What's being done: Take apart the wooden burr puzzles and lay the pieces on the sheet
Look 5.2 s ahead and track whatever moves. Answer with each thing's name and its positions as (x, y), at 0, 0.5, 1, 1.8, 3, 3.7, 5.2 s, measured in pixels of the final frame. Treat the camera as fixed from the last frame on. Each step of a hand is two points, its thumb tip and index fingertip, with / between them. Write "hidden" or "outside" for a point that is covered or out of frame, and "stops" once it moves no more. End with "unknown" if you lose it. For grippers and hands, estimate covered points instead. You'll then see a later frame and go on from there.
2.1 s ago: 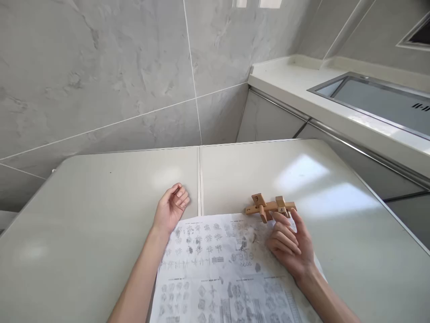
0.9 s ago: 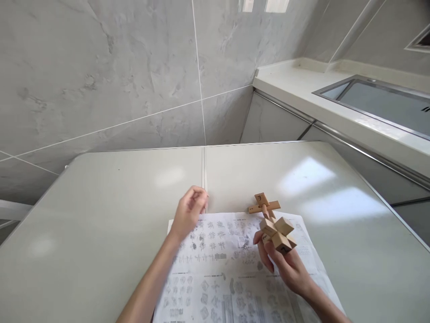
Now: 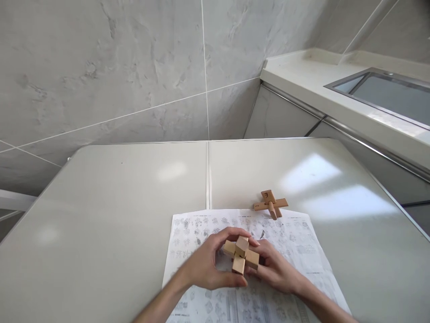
light wooden notched block 1: (240, 260) (238, 247) (237, 242) (211, 223) hidden (208, 223) (220, 232)
light wooden notched block 2: (241, 254) (233, 244) (233, 241) (234, 238) (234, 232) (198, 212) (214, 234)
light wooden notched block 3: (242, 248) (244, 244) (244, 240) (242, 238) (237, 238) (237, 227) (236, 229)
left hand: (252, 304)/(253, 241) (252, 274)/(246, 229) (249, 266)/(243, 224) (213, 234)/(215, 213) (227, 236)/(229, 230) (197, 215)/(190, 223) (233, 250)/(228, 219)
right hand: (237, 265)/(251, 276) (243, 250)/(244, 249) (245, 244)/(242, 241) (246, 241)/(241, 237) (243, 243)/(243, 247) (245, 241)/(247, 242) (243, 237)/(250, 244)

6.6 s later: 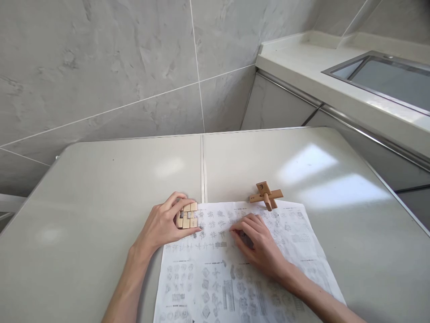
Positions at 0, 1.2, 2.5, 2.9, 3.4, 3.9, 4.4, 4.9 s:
brown wooden slat with C-shaped notch: (267, 196) (267, 196) (232, 235) (231, 229) (231, 229) (232, 233) (233, 239) (240, 234)
brown wooden slat with closed slot: (267, 198) (267, 198) (237, 239) (235, 231) (235, 230) (236, 234) (238, 239) (241, 245)
brown wooden slat with T-shaped notch: (265, 192) (265, 192) (240, 236) (235, 229) (236, 228) (237, 232) (238, 238) (241, 234)
left hand: (200, 228)/(195, 205) (173, 193)/(165, 208) (249, 278)/(234, 215) (247, 257)/(231, 210) (248, 255)/(231, 211) (245, 259)/(235, 215) (249, 265)/(235, 221) (250, 265)/(237, 221)
right hand: (235, 231)/(233, 236) (267, 200)/(256, 211) (245, 239)/(249, 256) (245, 223)/(239, 225) (244, 222)/(239, 225) (244, 224)/(240, 227) (245, 228)/(241, 228) (251, 224)/(247, 225)

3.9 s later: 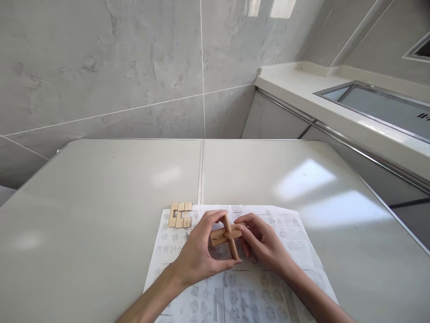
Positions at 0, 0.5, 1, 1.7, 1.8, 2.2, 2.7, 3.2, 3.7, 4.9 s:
brown wooden slat with C-shaped notch: (226, 235) (227, 241) (234, 235) (233, 216) (233, 216) (232, 218) (226, 214) (226, 214) (226, 214) (240, 210)
brown wooden slat with closed slot: (230, 237) (232, 242) (235, 248) (220, 229) (219, 227) (221, 228) (226, 231) (236, 230) (237, 226) (216, 232)
brown wooden slat with T-shaped notch: (231, 234) (232, 239) (235, 235) (212, 227) (210, 225) (213, 226) (219, 238) (233, 250) (246, 249) (233, 219)
left hand: (239, 263)/(230, 214) (243, 270)/(229, 220) (243, 269)/(232, 219) (196, 221)/(225, 211) (193, 218)/(225, 212) (200, 221)/(227, 213) (215, 240)/(231, 216) (239, 279)/(232, 219) (235, 238)/(246, 229) (216, 227)/(216, 213)
right hand: (238, 225)/(235, 229) (239, 228)/(235, 230) (246, 223)/(242, 227) (243, 218)/(246, 223) (242, 219)/(245, 223) (241, 222)/(241, 222) (244, 231)/(240, 216) (238, 237)/(228, 229) (240, 238)/(232, 233) (250, 214)/(245, 215)

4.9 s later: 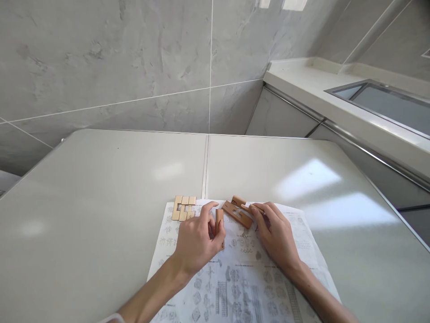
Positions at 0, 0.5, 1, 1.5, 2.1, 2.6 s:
brown wooden slat with C-shaped notch: (245, 205) (238, 213) (236, 224) (237, 229) (204, 262) (191, 254)
brown wooden slat with closed slot: (220, 226) (224, 237) (223, 239) (222, 242) (181, 277) (165, 257)
brown wooden slat with T-shaped notch: (237, 214) (233, 220) (229, 233) (228, 237) (191, 270) (177, 256)
left hand: (220, 221)/(221, 207) (218, 222)/(221, 210) (244, 250)/(234, 206) (238, 245)/(239, 211) (201, 279)/(207, 242) (175, 261)/(181, 233)
right hand: (254, 209)/(249, 211) (244, 217)/(241, 214) (240, 225)/(237, 227) (242, 224)/(240, 232) (244, 223)/(245, 235) (243, 222)/(242, 233)

